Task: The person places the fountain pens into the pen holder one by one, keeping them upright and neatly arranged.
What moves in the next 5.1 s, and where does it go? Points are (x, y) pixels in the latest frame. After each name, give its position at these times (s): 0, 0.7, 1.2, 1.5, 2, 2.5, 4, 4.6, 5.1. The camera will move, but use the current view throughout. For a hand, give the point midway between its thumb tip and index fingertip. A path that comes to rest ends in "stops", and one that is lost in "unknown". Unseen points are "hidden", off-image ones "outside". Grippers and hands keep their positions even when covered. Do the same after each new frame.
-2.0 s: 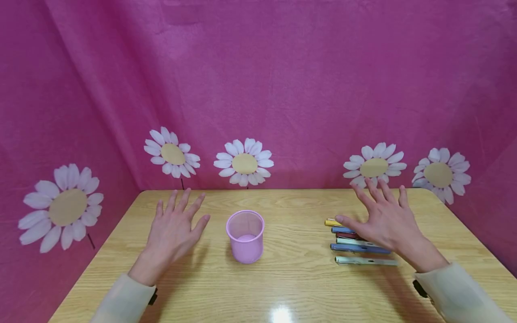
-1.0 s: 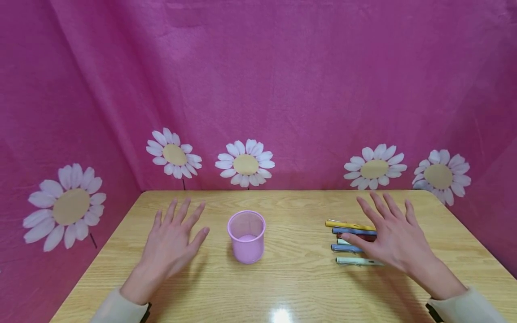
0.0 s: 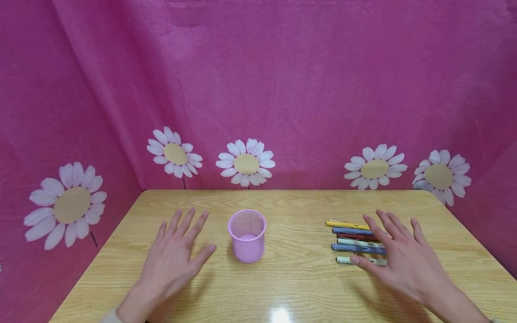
pale green fountain pen: (368, 261) (368, 261) (368, 261) (368, 261) (368, 261) (368, 262) (358, 272) stops
left hand: (217, 226) (227, 229) (234, 224) (238, 223) (240, 220) (243, 221) stops
right hand: (358, 234) (357, 253) (358, 263) (359, 261) (359, 263) (357, 263) (346, 269) (343, 270) (341, 269)

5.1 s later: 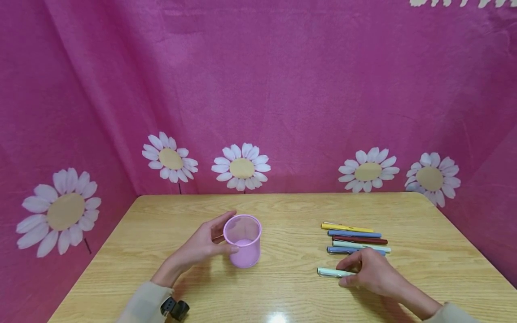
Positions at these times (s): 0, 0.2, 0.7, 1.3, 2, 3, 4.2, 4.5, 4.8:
pale green fountain pen: (350, 274) (350, 274) (349, 274) (345, 275) (329, 260) (292, 229) (253, 205) (245, 206) (243, 210)
right hand: (337, 270) (337, 271) (337, 273) (334, 273) (320, 258) (287, 227) (253, 202) (246, 203) (244, 206)

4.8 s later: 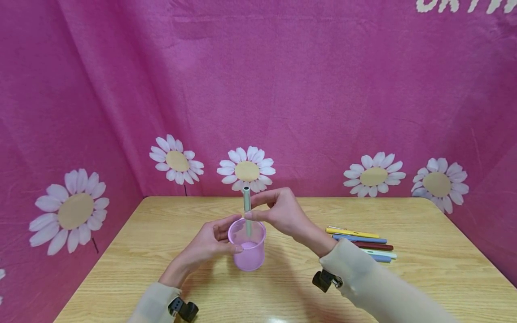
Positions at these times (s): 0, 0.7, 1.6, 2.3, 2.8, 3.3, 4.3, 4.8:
pale green fountain pen: (248, 213) (246, 221) (244, 227) (244, 231) (242, 242) stops
right hand: (249, 208) (247, 217) (245, 222) (245, 226) (251, 219) (284, 224) (333, 245) (351, 251)

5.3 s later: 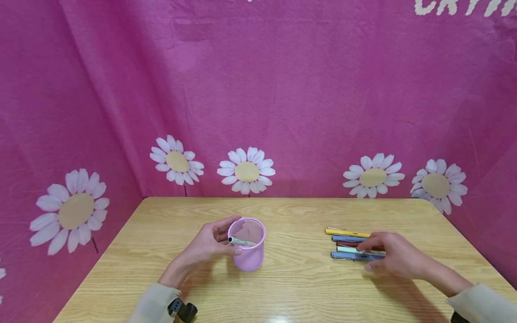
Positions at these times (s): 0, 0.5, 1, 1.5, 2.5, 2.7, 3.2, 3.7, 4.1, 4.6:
blue fountain pen: (360, 257) (360, 257) (360, 260) (359, 263) (359, 268) (358, 271) (358, 271) (356, 272) (350, 269) (338, 262)
right hand: (357, 256) (354, 256) (351, 258) (350, 262) (349, 267) (347, 269) (345, 269) (344, 270) (340, 267) (332, 259)

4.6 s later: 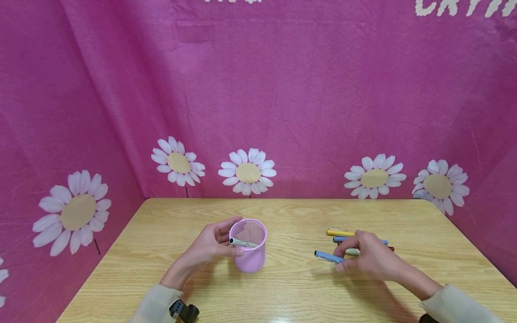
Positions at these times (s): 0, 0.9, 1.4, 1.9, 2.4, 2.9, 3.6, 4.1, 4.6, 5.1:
blue fountain pen: (341, 261) (318, 249) (299, 238) (274, 220) (258, 212) (250, 215) (247, 223) (247, 225) (244, 241) (244, 241)
right hand: (333, 260) (313, 244) (295, 233) (274, 217) (259, 209) (251, 211) (248, 218) (247, 220) (250, 221) (283, 235)

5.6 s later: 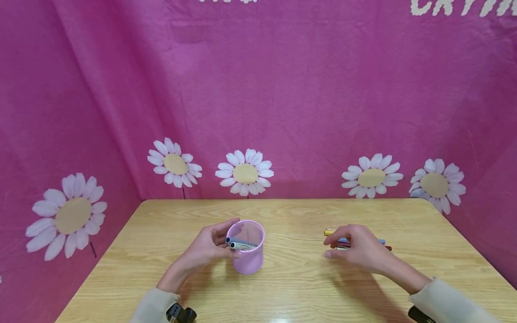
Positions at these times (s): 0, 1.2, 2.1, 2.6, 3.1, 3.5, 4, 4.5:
mint green fountain pen: (342, 249) (364, 254) (361, 264) (357, 269) (356, 270) (355, 271) (353, 272) (344, 264)
right hand: (323, 246) (356, 254) (352, 263) (347, 266) (343, 266) (342, 267) (340, 268) (332, 262)

